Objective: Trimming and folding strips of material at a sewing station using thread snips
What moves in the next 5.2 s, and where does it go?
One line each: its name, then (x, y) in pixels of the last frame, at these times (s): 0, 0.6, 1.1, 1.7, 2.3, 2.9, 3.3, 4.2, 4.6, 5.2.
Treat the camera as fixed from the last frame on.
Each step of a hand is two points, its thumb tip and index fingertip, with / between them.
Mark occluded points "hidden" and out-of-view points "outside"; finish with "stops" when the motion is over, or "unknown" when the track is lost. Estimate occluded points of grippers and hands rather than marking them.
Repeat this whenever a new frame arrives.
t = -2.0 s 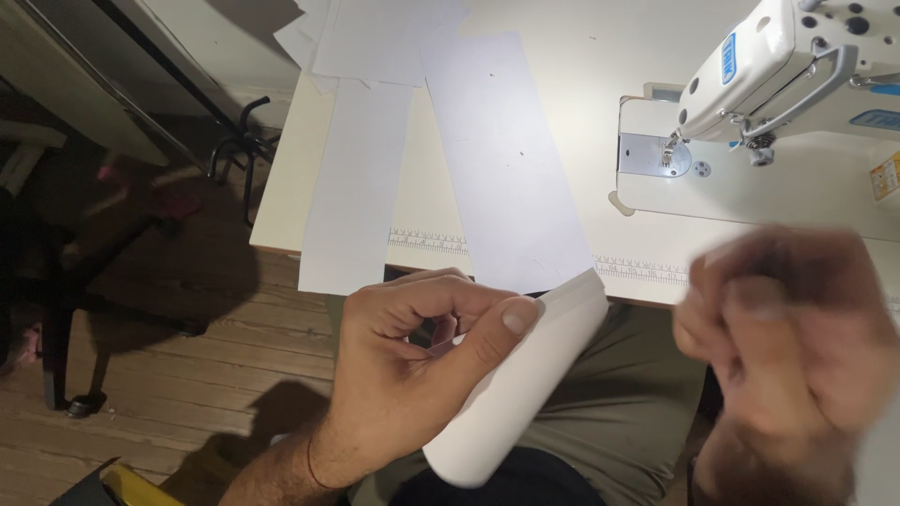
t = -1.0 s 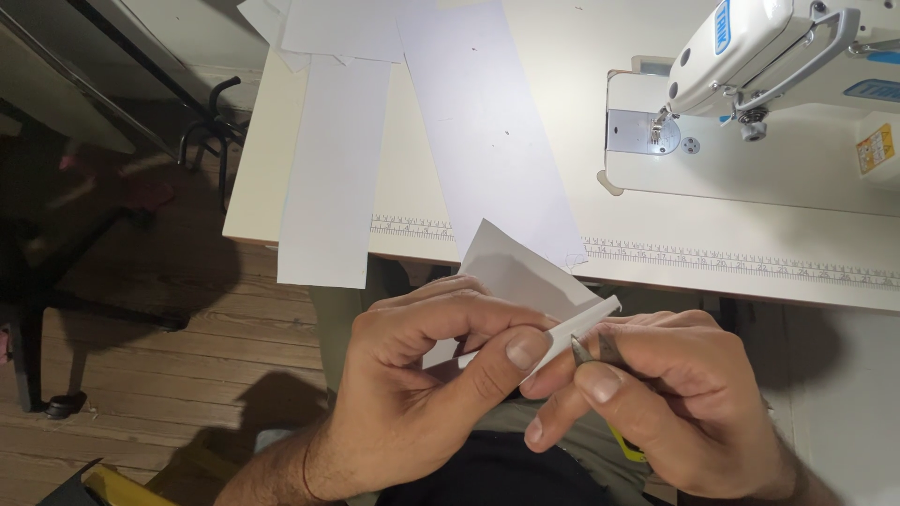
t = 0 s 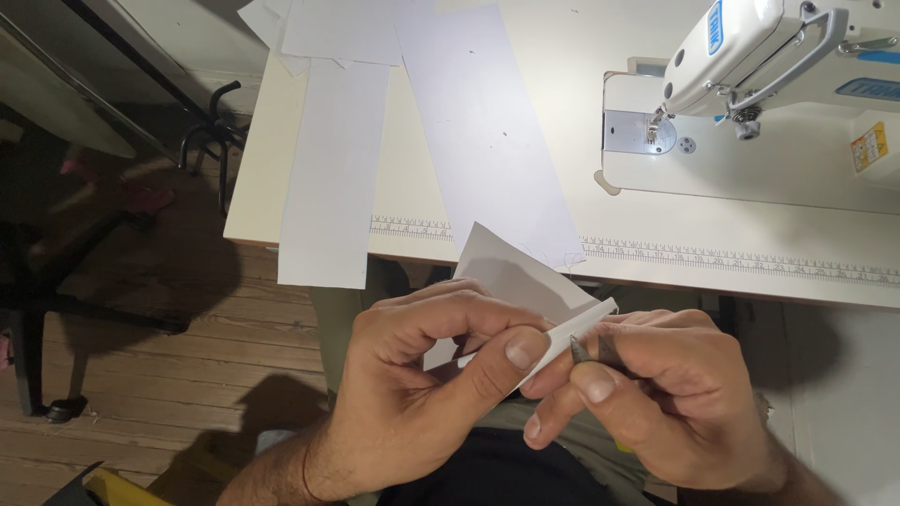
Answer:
white folded fabric strip: (526, 292) (535, 310) (509, 386) (518, 357) (535, 341) (544, 337) (567, 346) (520, 299) (537, 349) (546, 340)
thread snips with yellow handle: (607, 377) (627, 368) (662, 367) (676, 339) (652, 416) (654, 360) (630, 357) (598, 261) (582, 287) (670, 262)
left hand: (533, 340)/(542, 347) (538, 336)/(542, 341) (544, 334)/(543, 325) (529, 314)/(530, 317) (531, 313)/(530, 320) (550, 294)/(549, 285) (537, 298)/(546, 282) (532, 279)/(539, 263) (549, 295)/(556, 290) (543, 294)/(548, 287)
right hand: (576, 373)/(544, 420) (603, 345)/(583, 390) (570, 301)/(584, 295) (596, 285)/(609, 294) (618, 379)/(573, 376) (561, 306)/(566, 293) (568, 291)/(560, 293) (579, 284)/(582, 226) (564, 301)/(577, 253) (656, 267)/(651, 223)

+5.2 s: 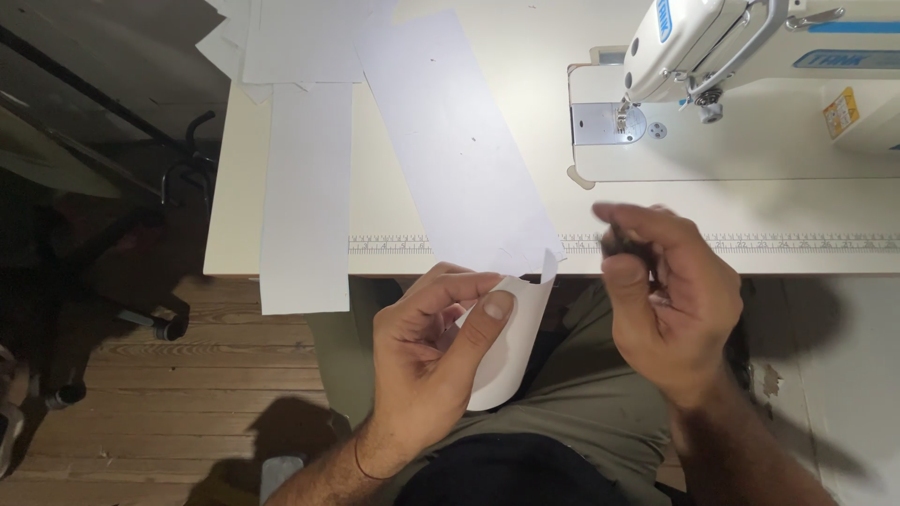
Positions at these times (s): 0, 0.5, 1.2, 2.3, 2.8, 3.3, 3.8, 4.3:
white folded fabric strip: (512, 344) (503, 364) (507, 361) (507, 360) (519, 345) (610, 319) (626, 292) (636, 272)
thread snips with yellow handle: (629, 253) (545, 288) (550, 291) (528, 276) (591, 269) (704, 273) (715, 255) (772, 260)
left hand: (504, 299)/(510, 290) (512, 303)/(518, 294) (515, 303)/(521, 293) (500, 296)/(505, 284) (513, 262)/(521, 269) outside outside outside
right hand: (614, 260)/(608, 214) (526, 304)/(525, 248) (541, 312)/(537, 250) (519, 294)/(514, 240) (533, 262)/(533, 250) (657, 260)/(665, 262) (670, 241)/(673, 249) (727, 230)/(725, 233)

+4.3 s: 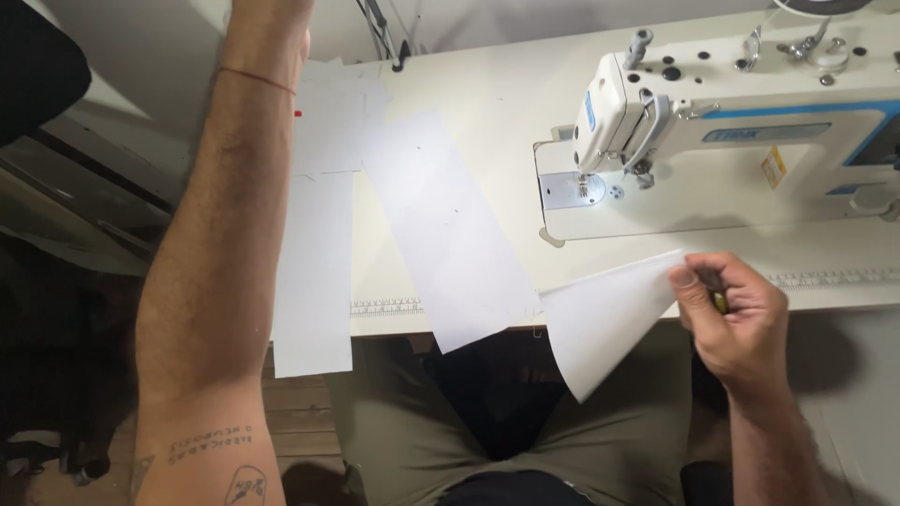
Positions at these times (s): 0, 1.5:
white folded fabric strip: (605, 316) (616, 401)
thread snips with yellow handle: (717, 298) (547, 328)
left hand: outside (512, 340)/(519, 316)
right hand: (674, 274)/(676, 276) (542, 349)/(530, 291)

